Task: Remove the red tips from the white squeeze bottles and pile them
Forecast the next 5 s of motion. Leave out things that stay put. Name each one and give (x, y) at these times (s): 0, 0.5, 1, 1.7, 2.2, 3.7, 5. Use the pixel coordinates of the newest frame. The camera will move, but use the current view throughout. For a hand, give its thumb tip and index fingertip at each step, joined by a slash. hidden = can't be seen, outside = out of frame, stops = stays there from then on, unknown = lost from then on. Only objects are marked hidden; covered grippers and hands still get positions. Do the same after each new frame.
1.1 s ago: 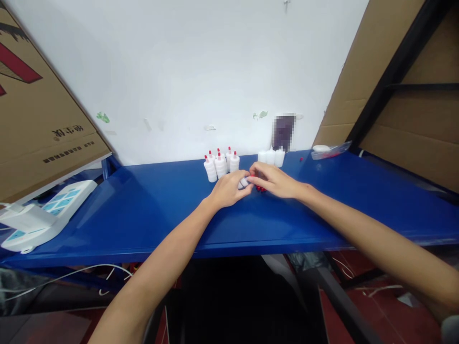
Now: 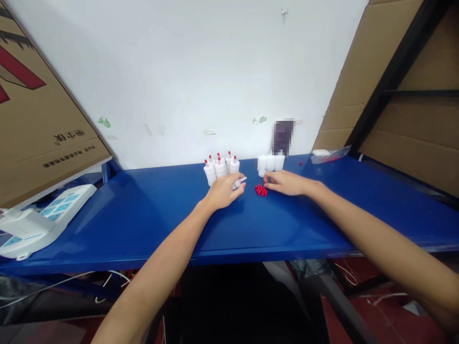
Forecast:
white squeeze bottle: (236, 183) (236, 184) (238, 182) (273, 168) (271, 166) hidden hidden
left hand: (244, 185)/(245, 181) (245, 184)/(246, 181) (246, 183)/(246, 173) (244, 179)/(242, 168) (236, 182)/(236, 183) (241, 184)/(246, 179) (241, 184)/(243, 183)
right hand: (265, 186)/(266, 185) (268, 187)/(265, 189) (256, 188)/(242, 180) (271, 170)/(266, 159) (268, 176)/(261, 166) (259, 171)/(266, 180) (267, 184)/(257, 182)

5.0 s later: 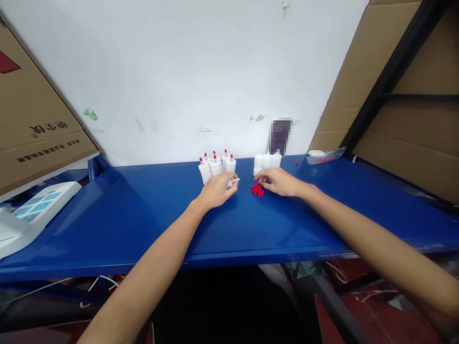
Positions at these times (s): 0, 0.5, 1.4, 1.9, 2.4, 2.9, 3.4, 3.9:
white squeeze bottle: (229, 183) (230, 183) (240, 171) (266, 164) (267, 164) hidden hidden hidden
white squeeze bottle: hidden hidden hidden (221, 179) (232, 184) (238, 187) (231, 178) (230, 181)
red bottle tip: hidden hidden hidden (229, 176) (240, 178) (248, 180) (256, 181) (262, 181)
left hand: (237, 184)/(238, 183) (239, 184)/(239, 180) (239, 180)/(234, 163) (226, 178)/(230, 182) (240, 181)/(241, 182) (247, 189)/(247, 186) (238, 179)/(243, 175) (239, 180)/(241, 177)
right hand: (263, 184)/(253, 182) (264, 182)/(254, 180) (255, 177)/(241, 166) (267, 169)/(258, 160) (259, 171)/(258, 176) (244, 185)/(251, 189) (256, 170)/(262, 179) (264, 184)/(260, 184)

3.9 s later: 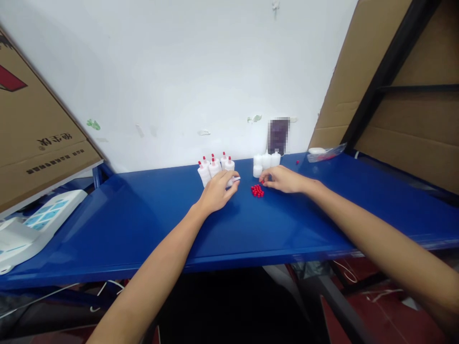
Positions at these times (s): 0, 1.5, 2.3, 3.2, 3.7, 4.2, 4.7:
white squeeze bottle: (229, 183) (231, 183) (250, 167) hidden hidden hidden hidden
white squeeze bottle: hidden hidden (228, 184) (234, 186) (237, 187) (228, 185) (223, 178)
red bottle tip: hidden hidden (234, 181) (243, 182) hidden hidden hidden
left hand: (238, 182)/(240, 178) (241, 183)/(241, 178) (240, 183)/(236, 171) (242, 185)/(241, 185) (243, 186)/(246, 185) (235, 182)/(234, 188) (225, 189)/(228, 181)
right hand: (264, 184)/(260, 184) (262, 181)/(254, 181) (262, 172)/(249, 164) (249, 176)/(248, 177) (245, 180)/(254, 188) (265, 184)/(269, 186) (265, 189)/(264, 190)

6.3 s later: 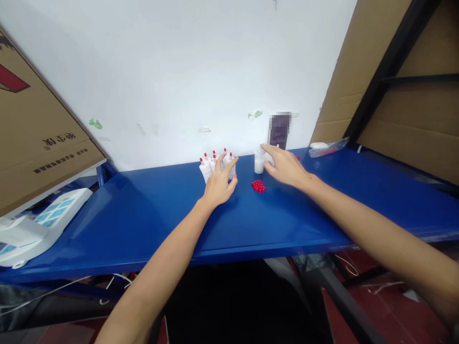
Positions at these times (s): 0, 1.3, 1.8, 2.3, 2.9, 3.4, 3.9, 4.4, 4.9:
white squeeze bottle: (231, 166) (232, 177) (233, 179) (240, 179) (243, 182) (233, 178) (233, 179) (234, 180) (238, 183)
red bottle tip: (230, 154) (232, 163) (231, 166) (244, 168) (250, 174) hidden hidden hidden hidden
left hand: (234, 175)/(237, 159) (235, 174)/(233, 160) (236, 176)/(233, 171) (246, 180)/(247, 172) (249, 184)/(249, 179) (242, 182)/(238, 174) (242, 181)/(239, 175) (244, 182)/(241, 175) (248, 187)/(245, 178)
right hand: (268, 161)/(260, 145) (266, 165)/(263, 170) (258, 167)/(259, 176) (249, 169)/(261, 179) (248, 172)/(253, 178) (265, 179)/(265, 179) (269, 184)/(266, 186) (268, 185)/(268, 187) (256, 175)/(261, 181)

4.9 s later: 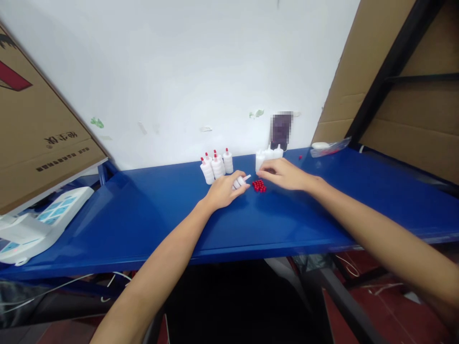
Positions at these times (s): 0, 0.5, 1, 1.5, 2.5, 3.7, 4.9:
white squeeze bottle: (239, 183) (271, 167) (273, 172) (269, 169) hidden hidden hidden
left hand: (248, 186)/(246, 177) (246, 182)/(242, 176) (247, 184)/(241, 188) (246, 183)/(242, 186) (243, 181)/(243, 176) (245, 184)/(248, 182) (242, 183)/(244, 178)
right hand: (257, 175)/(262, 181) (270, 161)/(275, 168) (272, 172)/(279, 178) (270, 173)/(272, 177) (266, 178)/(258, 171) (248, 176)/(257, 184) (268, 187)/(270, 187)

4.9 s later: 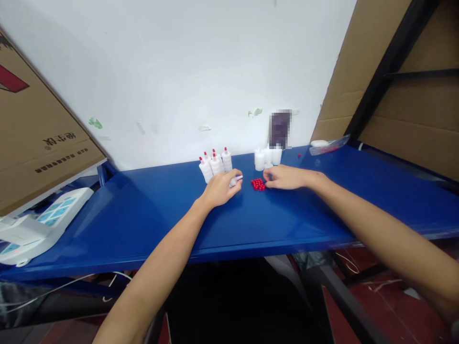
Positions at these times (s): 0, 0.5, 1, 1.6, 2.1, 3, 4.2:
white squeeze bottle: (234, 181) (234, 182) (236, 182) (235, 178) (269, 163) (269, 162) (268, 159)
left hand: (241, 182)/(243, 177) (241, 182)/(243, 178) (246, 182)/(245, 172) (244, 180)/(242, 167) (239, 174)/(236, 181) (236, 174)/(237, 175) (243, 179)/(245, 175)
right hand: (268, 186)/(269, 185) (269, 185)/(269, 187) (252, 173)/(259, 178) (247, 182)/(237, 180) (280, 153)/(275, 156) (273, 156)/(268, 154) (253, 167)/(265, 177)

